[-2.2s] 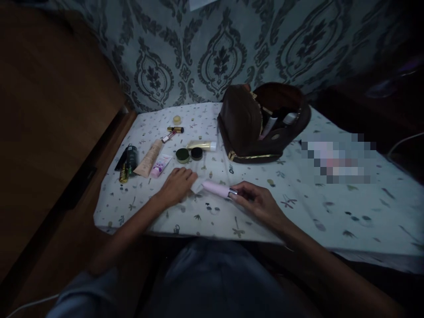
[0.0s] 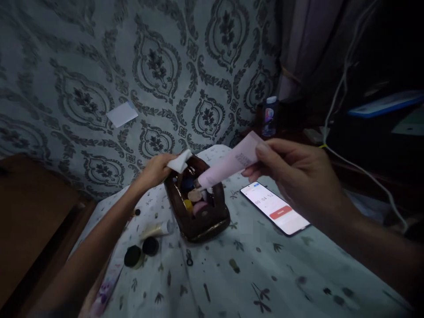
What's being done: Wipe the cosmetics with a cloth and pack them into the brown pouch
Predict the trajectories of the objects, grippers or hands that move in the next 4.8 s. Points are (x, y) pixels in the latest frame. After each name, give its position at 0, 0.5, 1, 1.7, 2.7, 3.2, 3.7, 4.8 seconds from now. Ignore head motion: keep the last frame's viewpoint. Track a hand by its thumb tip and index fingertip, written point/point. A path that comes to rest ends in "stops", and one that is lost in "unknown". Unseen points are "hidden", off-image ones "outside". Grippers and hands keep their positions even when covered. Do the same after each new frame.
pale pink cosmetic tube: (231, 162) (200, 159) (178, 173) (174, 164) (176, 167) stops
white cloth: (180, 162) (179, 168) (174, 167) (166, 166) (163, 157) (156, 165) (154, 166) (129, 251)
left hand: (171, 166)/(179, 167) (172, 163)/(177, 166) (175, 164)/(176, 163) (165, 163)/(172, 164) (162, 162)/(167, 161) (161, 168)/(163, 166) (158, 170)/(161, 168) (133, 251)/(142, 248)
right hand: (254, 145)/(247, 159) (204, 146)/(206, 159) (180, 167)/(184, 177) (175, 172)/(177, 176) (179, 170)/(176, 167) unknown

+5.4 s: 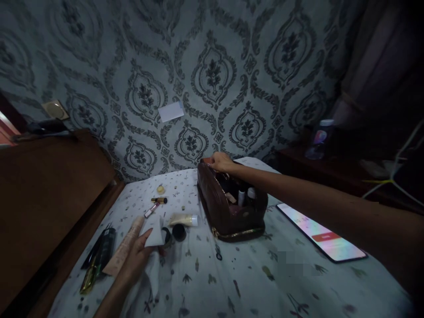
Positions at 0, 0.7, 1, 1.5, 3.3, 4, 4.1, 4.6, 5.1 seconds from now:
white cloth: (156, 240) (145, 247) (137, 248) (99, 288) (163, 275) (166, 272) (169, 271) (174, 274) (179, 283)
dark green bottle: (104, 248) (104, 248) (104, 248) (101, 247) (171, 258) (166, 251) (166, 248) (166, 245) (174, 238)
left hand: (161, 242)/(164, 244) (151, 252)/(154, 254) (144, 254)/(145, 235) (93, 267)/(99, 269) (169, 253)/(159, 233) (176, 260)/(160, 228) (181, 262)/(161, 227) (187, 251)/(178, 228) (173, 241)/(194, 256)
right hand: (206, 165)/(212, 165) (204, 164)/(212, 166) (205, 164)/(214, 166) (171, 252)/(168, 260) (173, 303)/(173, 290) (184, 284)/(183, 247) (187, 277)/(183, 245) (192, 278)/(186, 243) (202, 251)/(199, 239)

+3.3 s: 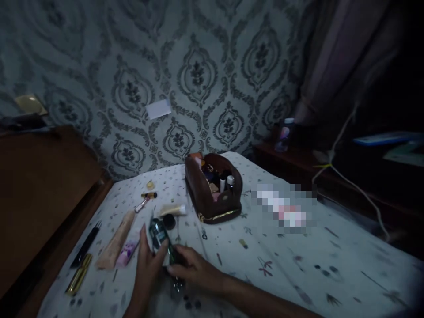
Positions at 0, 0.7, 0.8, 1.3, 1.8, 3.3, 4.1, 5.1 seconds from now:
white cloth: (156, 254) (159, 252) (162, 250) (167, 253) (172, 258) (174, 231) (176, 237) (183, 236)
dark green bottle: (163, 243) (158, 238) (158, 236) (159, 232) (166, 225) (175, 241) (170, 243) (171, 240)
left hand: (161, 235)/(151, 221) (168, 241)/(153, 215) (173, 242)/(153, 215) (177, 232)/(169, 215) (165, 223)/(184, 236) (175, 244)/(176, 231) (179, 253)/(175, 232) (176, 249)/(177, 232)
right hand: (167, 271)/(166, 264) (176, 259)/(173, 229) (178, 254)/(174, 227) (182, 253)/(176, 224) (190, 228)/(188, 220) (181, 244)/(180, 242) (180, 242)/(188, 244) (183, 240)/(182, 234)

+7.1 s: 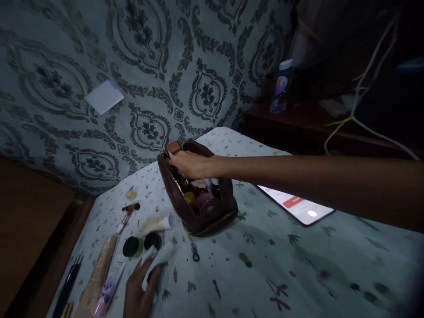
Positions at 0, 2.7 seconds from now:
white cloth: (158, 259) (138, 289)
left hand: (156, 269)/(157, 257) (144, 281)/(144, 306)
right hand: (182, 171)/(175, 171) (186, 234)/(180, 222)

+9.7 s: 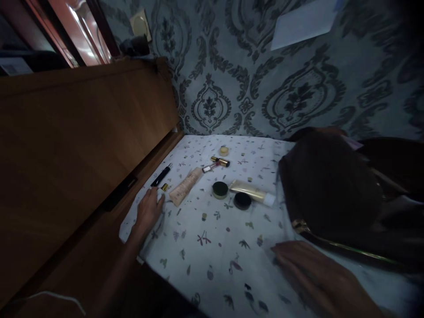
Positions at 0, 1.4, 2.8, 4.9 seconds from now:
white cloth: (159, 195) (186, 181) hidden hidden
gold cosmetic tube: (163, 188) (207, 204) stops
slim black cosmetic tube: (161, 176) (161, 176) hidden (305, 248)
left hand: (162, 195)/(160, 190) (192, 175)/(193, 172) unknown
right hand: (286, 264)/(271, 253) (271, 251)/(261, 255) (261, 230)/(246, 218) (318, 259)/(308, 250)

